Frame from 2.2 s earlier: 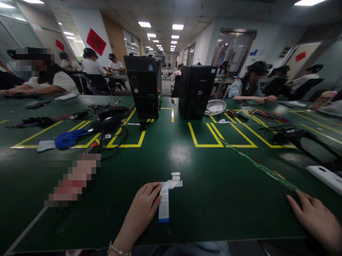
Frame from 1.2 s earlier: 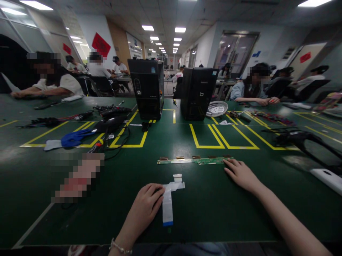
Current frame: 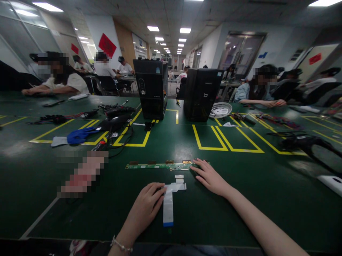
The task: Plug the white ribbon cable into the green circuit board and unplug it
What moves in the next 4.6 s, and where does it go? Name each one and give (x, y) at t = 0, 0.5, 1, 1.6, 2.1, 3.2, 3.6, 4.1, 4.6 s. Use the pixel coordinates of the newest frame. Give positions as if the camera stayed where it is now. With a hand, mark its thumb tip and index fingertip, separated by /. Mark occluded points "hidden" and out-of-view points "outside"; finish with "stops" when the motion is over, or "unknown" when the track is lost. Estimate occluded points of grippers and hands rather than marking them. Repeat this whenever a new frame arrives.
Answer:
white ribbon cable with blue tip: (169, 200) (174, 191) (172, 188) (172, 186) (172, 186) (177, 183) (172, 195) stops
left hand: (162, 196)/(169, 188) (177, 199)/(182, 188) (185, 197)/(186, 185) (187, 197)/(187, 183) (191, 200)/(188, 183) (186, 198)/(188, 182) (183, 195)/(189, 182) (180, 192)/(185, 178) (154, 194)/(155, 183)
right hand: (196, 177)/(190, 168) (192, 183)/(187, 170) (192, 184)/(187, 171) stops

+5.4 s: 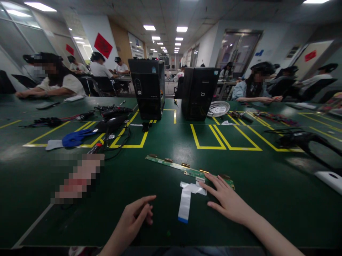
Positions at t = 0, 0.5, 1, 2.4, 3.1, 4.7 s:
long green circuit board: (188, 171) (247, 174) (291, 176) (291, 173) (303, 184) (295, 177)
white ribbon cable with blue tip: (186, 197) (231, 181) (268, 169) (273, 178) (179, 199) (157, 202)
left hand: (149, 205)/(156, 199) (133, 209)/(136, 202) (141, 196)/(145, 190) (142, 195)/(148, 190) stops

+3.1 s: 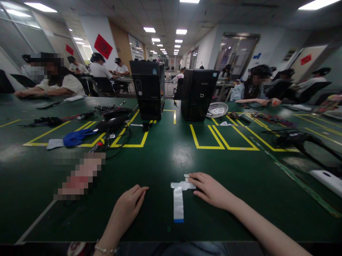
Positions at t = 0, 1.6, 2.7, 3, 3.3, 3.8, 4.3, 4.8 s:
long green circuit board: (296, 179) (290, 175) (247, 167) (238, 165) (198, 161) (163, 163) stops
white ribbon cable with blue tip: (178, 196) (157, 200) stops
left hand: (143, 193)/(149, 189) (144, 192)/(149, 188) (145, 191)/(150, 187) (146, 191)/(150, 187) (145, 191)/(150, 186) (145, 191)/(149, 186) (145, 191)/(149, 187) (157, 194)/(162, 186)
right hand: (195, 192)/(187, 181) (294, 185)/(318, 197) unknown

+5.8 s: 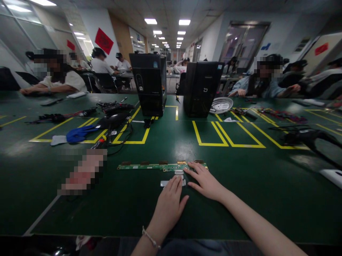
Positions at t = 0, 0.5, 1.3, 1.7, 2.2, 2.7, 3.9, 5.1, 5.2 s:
long green circuit board: (162, 167) (162, 167) (163, 167) (163, 167) (163, 166) (164, 166) hidden (295, 170) (295, 170)
white ribbon cable with blue tip: (169, 186) (169, 186) (175, 182) (176, 184) (168, 193) (168, 192) hidden (274, 174) (274, 174)
left hand: (185, 195)/(184, 180) (186, 193)/(184, 179) (185, 195)/(184, 178) (180, 189)/(183, 174) (152, 192)/(157, 183) (155, 192)/(160, 184) stops
right hand: (189, 183)/(184, 169) (188, 184)/(184, 169) (189, 185)/(184, 170) (189, 184)/(184, 169) (187, 188)/(179, 174) (186, 192)/(178, 176) unknown

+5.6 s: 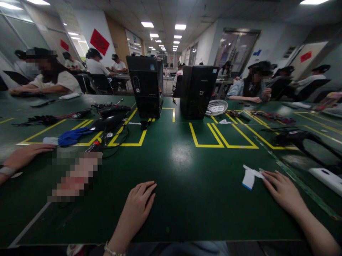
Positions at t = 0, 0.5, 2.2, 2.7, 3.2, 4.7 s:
long green circuit board: (293, 177) (293, 177) hidden hidden (236, 164) (162, 165)
white ribbon cable with blue tip: (250, 175) (174, 190) (158, 199) (158, 198) (158, 198) (167, 187)
left hand: (152, 194)/(157, 185) (152, 193)/(157, 185) (156, 197)/(162, 191) (156, 197)/(163, 191) (156, 197)/(162, 191) (169, 194)/(174, 185)
right hand: (263, 179)/(260, 173) (187, 194)/(183, 176) unknown

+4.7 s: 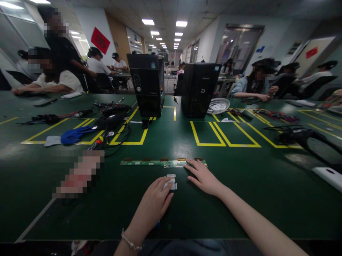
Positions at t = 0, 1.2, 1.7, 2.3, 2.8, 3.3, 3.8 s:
white ribbon cable with blue tip: (169, 186) (167, 186) (166, 186) (166, 185) (166, 195) (166, 195) (165, 192)
left hand: (170, 193)/(175, 183) (181, 192)/(182, 179) (181, 191)/(182, 180) (179, 190)/(182, 179) (176, 188)/(182, 179) (176, 186)/(183, 179) (148, 187)/(151, 179)

